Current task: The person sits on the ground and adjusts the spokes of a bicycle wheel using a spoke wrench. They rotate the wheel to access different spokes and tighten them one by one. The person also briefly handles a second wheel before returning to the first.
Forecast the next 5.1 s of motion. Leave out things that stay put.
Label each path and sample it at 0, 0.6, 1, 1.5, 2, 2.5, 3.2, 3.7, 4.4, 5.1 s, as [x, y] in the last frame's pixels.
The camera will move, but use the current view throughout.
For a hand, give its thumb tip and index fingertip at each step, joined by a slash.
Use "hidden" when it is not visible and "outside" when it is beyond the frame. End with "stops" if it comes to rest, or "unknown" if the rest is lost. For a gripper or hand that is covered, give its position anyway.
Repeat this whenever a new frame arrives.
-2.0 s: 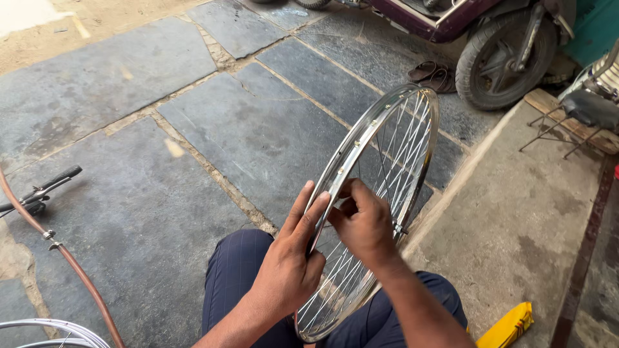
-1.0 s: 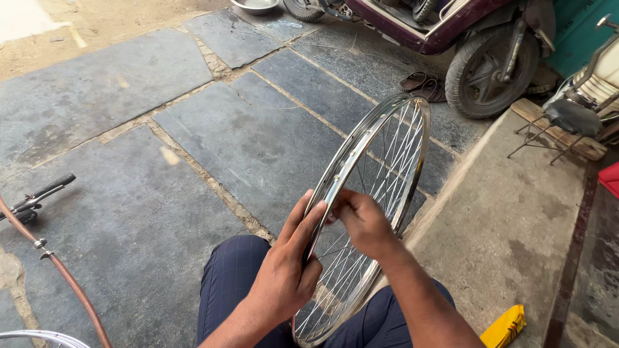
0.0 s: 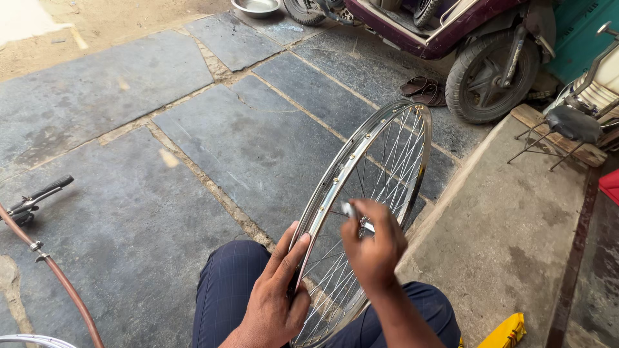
chrome spoked bicycle wheel: [361, 225] [363, 232] [361, 228] [366, 221] [359, 226] [360, 246] [359, 231] [361, 225] stops
small metal spoke wrench: [347, 210] [335, 217] [332, 215] [330, 220] [324, 218] [323, 254] [333, 217] [331, 224] [350, 208] [327, 218]
left hand: [295, 292]/[305, 236] [304, 266]/[323, 203] [303, 269]/[314, 208] [305, 267]/[319, 208] [298, 271]/[309, 212] [297, 308]/[307, 249] [304, 269]/[317, 210] [303, 275]/[315, 219] [295, 279]/[306, 224] [299, 264]/[318, 200]
right hand: [344, 211]/[350, 202] [326, 220]/[331, 207] [329, 208]/[337, 204] [330, 206]/[318, 207] [319, 216]/[329, 214] [322, 249]/[320, 237] [328, 212]/[336, 206] [328, 219]/[318, 215] [348, 209]/[353, 204] [326, 219]/[313, 200]

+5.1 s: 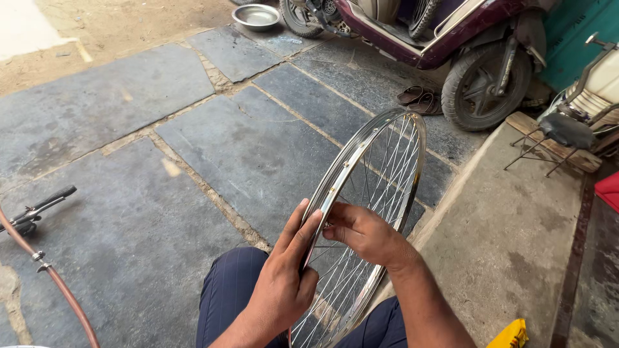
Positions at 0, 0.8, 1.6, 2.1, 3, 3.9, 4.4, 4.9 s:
small metal spoke wrench: [328, 227] [323, 249] [333, 222] [330, 243] [337, 224] [337, 216] [344, 207] [333, 225]
left hand: [301, 274]/[319, 209] [297, 295]/[308, 244] [304, 276]/[320, 215] [300, 297]/[309, 248] [307, 280]/[322, 217] [308, 274]/[321, 214] [306, 278]/[312, 223] [306, 281]/[318, 221]
right hand: [327, 229]/[314, 210] [326, 249]/[328, 238] [318, 217]/[331, 217] [330, 244]/[336, 233] [324, 218]/[335, 221] [327, 221]/[337, 213] [342, 216]/[348, 210] [327, 228]/[317, 217]

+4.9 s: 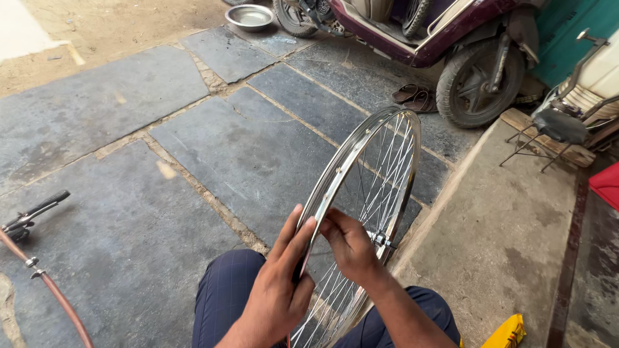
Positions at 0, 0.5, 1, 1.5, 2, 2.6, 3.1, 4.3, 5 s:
small metal spoke wrench: [324, 224] [322, 225] [318, 238] [317, 231] [316, 254] [321, 229] [315, 246] [321, 238] [328, 220]
left hand: [296, 281]/[308, 221] [294, 279]/[304, 219] [293, 289]/[301, 232] [288, 287]/[300, 226] [292, 311]/[299, 257] [292, 286]/[307, 225] [290, 295]/[298, 241] [295, 297]/[303, 243] [297, 290]/[300, 239]
right hand: [318, 227]/[308, 216] [316, 223]/[321, 218] [315, 224]/[304, 223] [308, 230]/[318, 229] [312, 252]/[312, 240] [312, 226]/[321, 226] [318, 245]/[317, 232] [318, 237]/[308, 233] [329, 225]/[333, 222]

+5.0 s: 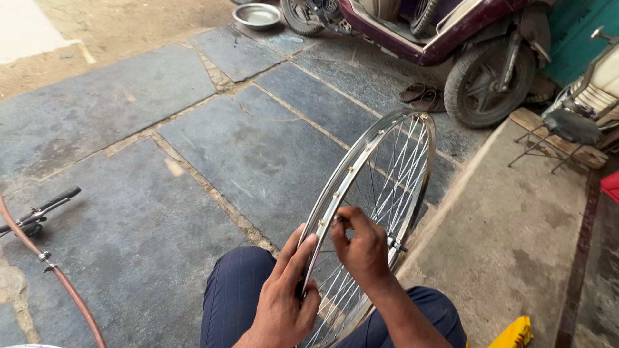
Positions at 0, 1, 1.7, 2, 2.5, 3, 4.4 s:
small metal spoke wrench: [338, 220] [327, 228] [326, 226] [328, 228] [328, 231] [332, 250] [338, 226]
left hand: [307, 290]/[310, 239] [300, 291]/[304, 239] [302, 288]/[309, 228] [304, 290]/[314, 230] [304, 290]/[315, 231] [306, 304]/[314, 255] [311, 278]/[324, 219]
right hand: [338, 225]/[343, 222] [327, 231]/[332, 225] [324, 234]/[324, 217] [325, 226]/[316, 215] [315, 231]/[327, 229] [327, 251]/[324, 241] [331, 231]/[330, 218]

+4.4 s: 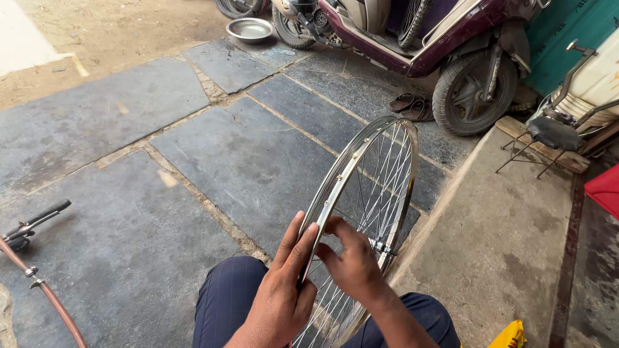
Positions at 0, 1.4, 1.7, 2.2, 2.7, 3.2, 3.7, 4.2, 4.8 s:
small metal spoke wrench: [326, 233] [322, 237] [332, 253] [331, 235] [331, 228] [329, 240] [329, 232] [336, 245] [323, 239]
left hand: [300, 287]/[312, 227] [297, 288]/[306, 234] [295, 311]/[301, 264] [302, 289]/[316, 228] [298, 297]/[305, 247] [302, 295]/[312, 237] [299, 296]/[311, 236] [302, 303]/[316, 247] [299, 291]/[317, 224]
right hand: [319, 238]/[318, 225] [314, 239]/[322, 235] [332, 245]/[339, 239] [324, 231]/[324, 217] [327, 230]/[334, 226] [326, 231]/[319, 228] [328, 231]/[336, 224] [326, 245]/[317, 243] [314, 243]/[307, 220]

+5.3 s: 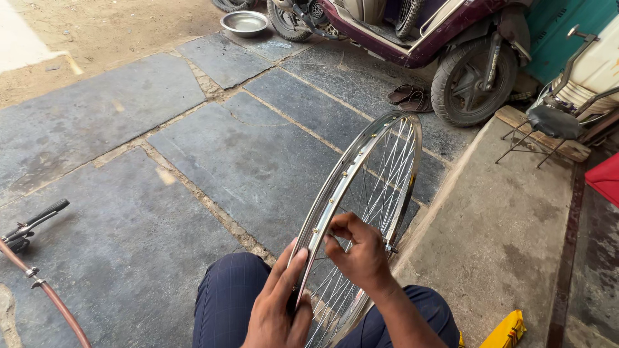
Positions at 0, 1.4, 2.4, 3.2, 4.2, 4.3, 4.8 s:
small metal spoke wrench: [331, 233] [326, 249] [331, 237] [332, 241] [342, 257] [347, 256] [349, 251]
left hand: [300, 299]/[305, 249] [301, 307]/[305, 257] [234, 244]/[227, 275] [226, 297]/[228, 312] [242, 302]/[238, 322] [269, 316]/[266, 299] [308, 305]/[310, 280]
right hand: [321, 237]/[327, 227] [322, 251]/[326, 242] [317, 242]/[323, 223] [315, 247]/[326, 239] [326, 245]/[335, 243] [324, 243]/[334, 240] [335, 236]/[340, 230]

